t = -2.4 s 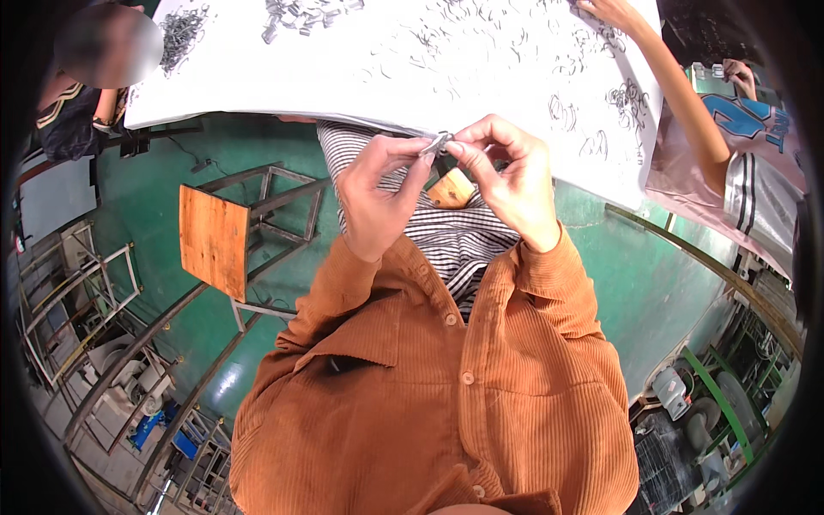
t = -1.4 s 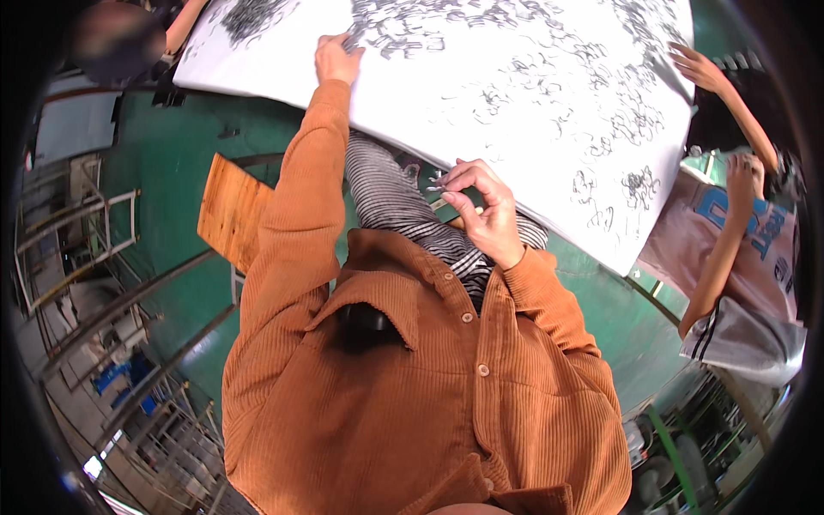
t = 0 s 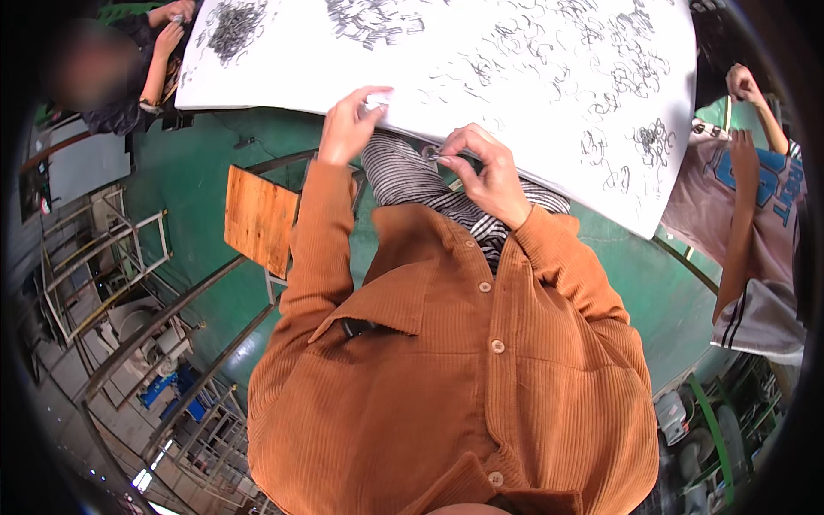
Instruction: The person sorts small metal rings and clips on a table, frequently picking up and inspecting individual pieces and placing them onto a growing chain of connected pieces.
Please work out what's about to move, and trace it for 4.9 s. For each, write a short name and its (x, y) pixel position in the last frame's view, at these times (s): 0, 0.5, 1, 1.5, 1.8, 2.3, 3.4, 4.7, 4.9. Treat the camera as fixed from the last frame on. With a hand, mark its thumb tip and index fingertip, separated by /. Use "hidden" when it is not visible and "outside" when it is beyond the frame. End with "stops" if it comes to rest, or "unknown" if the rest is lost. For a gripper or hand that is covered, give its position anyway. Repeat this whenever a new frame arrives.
chain of metal clips and rings: (431, 154) (443, 156) (463, 158) (455, 155) (452, 153) (455, 151) (453, 157) stops
silver metal clip: (376, 100) (440, 132) (460, 150) (453, 151) (451, 151) hidden hidden hidden hidden
silver metal clip: hidden hidden hidden hidden hidden hidden (435, 88) (451, 158) (456, 156)
open wire ring: hidden hidden (574, 94) (501, 129) (462, 140) (457, 142) hidden hidden hidden
open wire ring: hidden hidden hidden hidden hidden hidden hidden (536, 100) (484, 154)
left hand: (382, 108)/(382, 95) (434, 140)/(429, 118) (441, 156)/(445, 137) (441, 162)/(442, 142) (447, 161)/(444, 143) (443, 155)/(443, 148) (428, 96)/(429, 80) (437, 168)/(443, 149) (440, 167)/(441, 150)
right hand: (446, 160)/(450, 155) (453, 148)/(461, 144) (577, 94)/(579, 92) (512, 129)/(507, 121) (472, 150)/(478, 142) (462, 154)/(470, 133) (464, 161)/(481, 136) (542, 99)/(544, 97) (494, 150)/(497, 148)

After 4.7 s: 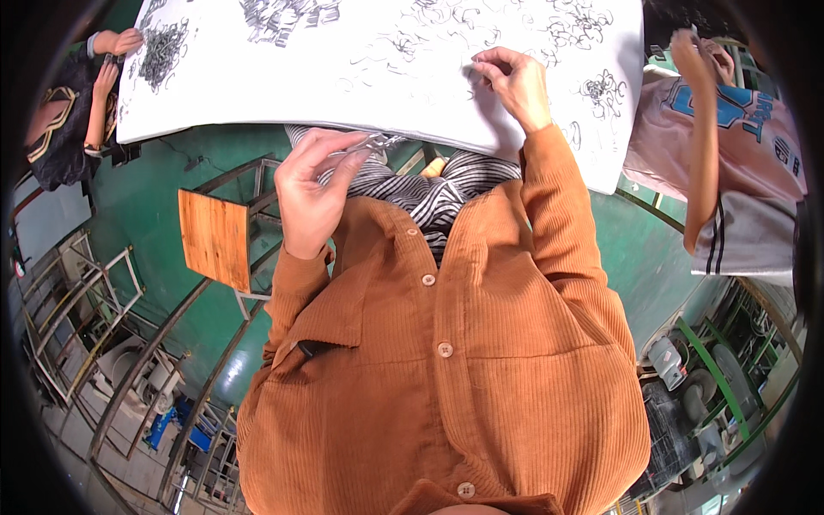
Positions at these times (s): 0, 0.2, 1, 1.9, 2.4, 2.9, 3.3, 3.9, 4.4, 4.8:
chain of metal clips and rings: (381, 143) (394, 138) (376, 142) (376, 130) (381, 124) (366, 120) (375, 122) (293, 108) (259, 303) (280, 488)
silver metal clip: hidden hidden (287, 33) (364, 116) (366, 126) (333, 133) (318, 143) hidden hidden hidden
open wire ring: (469, 67) (410, 130) hidden hidden hidden hidden hidden hidden hidden hidden
open wire ring: hidden hidden hidden hidden (474, 58) (426, 98) (325, 121) hidden hidden hidden
left hand: (363, 154)/(365, 132) (365, 152)/(363, 134) (286, 37)/(279, 26) (357, 126)/(352, 113) (352, 136)/(345, 121) (325, 147)/(315, 133) (321, 153)/(311, 141) (98, 287)/(77, 272) unknown
right hand: (475, 65)/(477, 64) (420, 125)/(423, 122) (371, 146)/(383, 139) (378, 131)/(382, 124) (481, 67)/(482, 61) (433, 98)/(431, 95) (334, 141)/(337, 130) (145, 64)/(127, 59) (295, 125)/(262, 120) (321, 91)/(276, 100)

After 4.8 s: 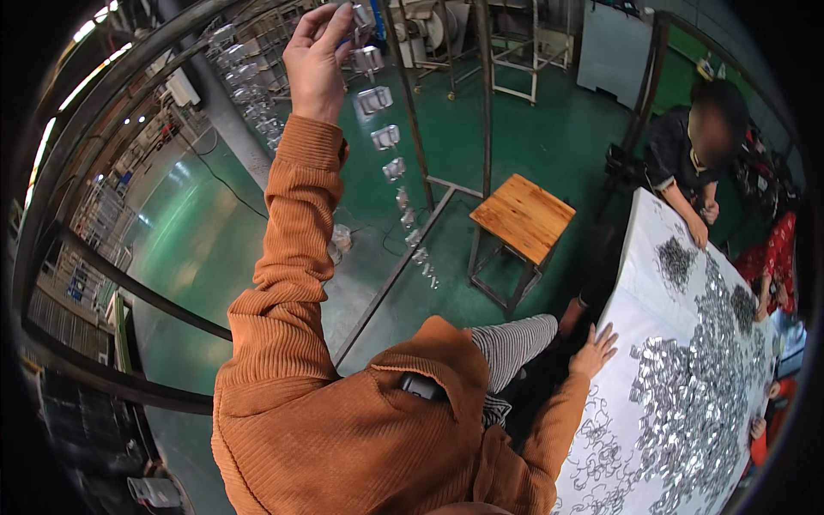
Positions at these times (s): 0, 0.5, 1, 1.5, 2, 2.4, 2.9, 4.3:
chain of metal clips and rings: (390, 161) (292, 149) (281, 143) (309, 151) stops
left hand: (341, 11)/(335, 6) (239, 45)/(238, 46) (222, 13)/(223, 12) (228, 23)/(223, 17) (526, 193)/(533, 183) (588, 413)/(596, 419) (584, 404)/(590, 413) (635, 385)/(641, 386)
right hand: (584, 357)/(596, 325) (585, 358)/(595, 330) (587, 360)/(595, 335) (583, 364)/(590, 338) (543, 397)/(556, 379) (548, 445)/(551, 442) (566, 455)/(577, 454) (574, 473)/(575, 474)

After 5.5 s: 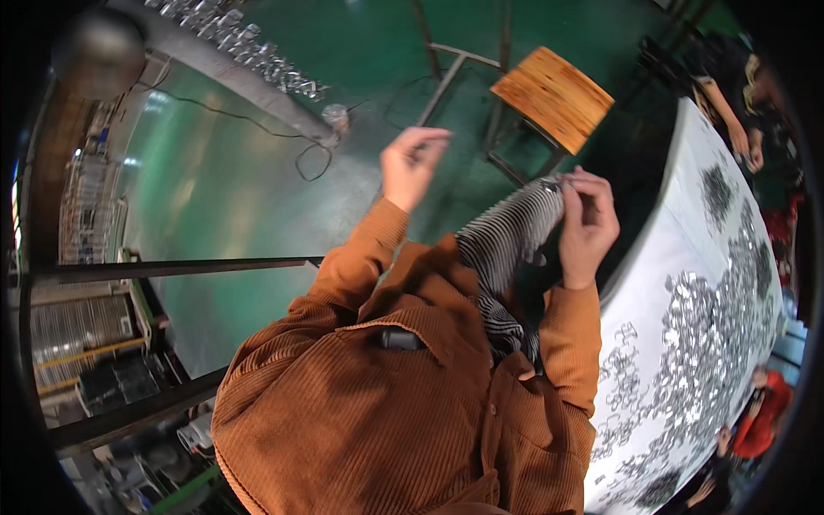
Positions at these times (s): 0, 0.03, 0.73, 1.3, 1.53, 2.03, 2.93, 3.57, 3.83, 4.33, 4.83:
chain of metal clips and rings: (242, 46) (242, 46) (238, 53) (239, 65) (239, 65) (239, 65) hidden hidden hidden hidden hidden
open wire ring: (551, 182) (526, 153) (321, 110) (315, 118) (315, 118) hidden hidden hidden hidden hidden hidden
left hand: (442, 142)/(447, 132) (409, 129)/(412, 120) (316, 99)/(307, 104) (321, 120)/(309, 113) (349, 169)/(346, 157) (521, 256)/(542, 252) (584, 337)/(597, 342) (623, 313)/(641, 317) (609, 324)/(623, 335) (634, 312)/(649, 315) (639, 301)/(652, 306)
right hand: (564, 181)/(568, 181) (540, 158)/(543, 157) (341, 92)/(341, 93) (357, 103)/(357, 89) (473, 157)/(474, 147) (546, 351)/(548, 346) (575, 383)/(585, 378) (581, 369)/(588, 370) (616, 343)/(626, 350) (608, 361)/(614, 361) (609, 359)/(608, 358)

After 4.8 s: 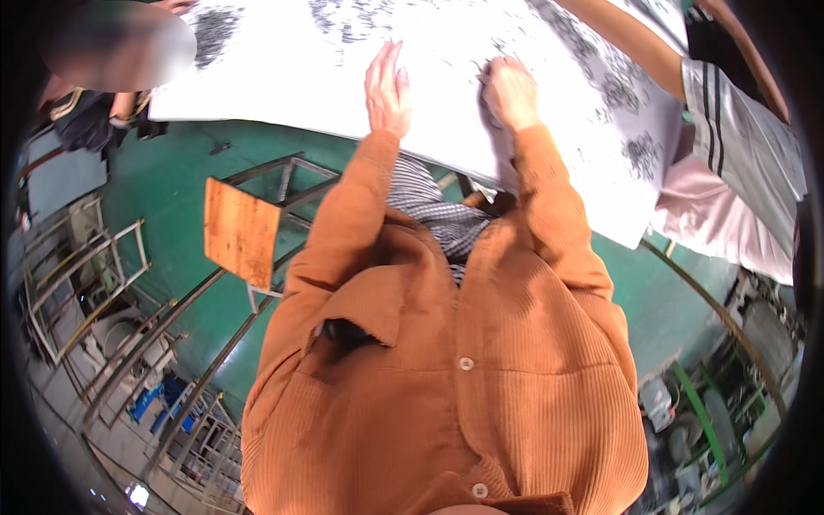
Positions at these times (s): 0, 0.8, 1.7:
open wire ring: (489, 68) (495, 118) (473, 128)
silver metal clip: hidden (377, 95) (460, 136)
left hand: (399, 71)/(397, 47) (382, 101)/(381, 78) (377, 53)/(382, 38)
right hand: (492, 77)/(492, 76) (499, 122)/(499, 120) (472, 136)/(476, 133)

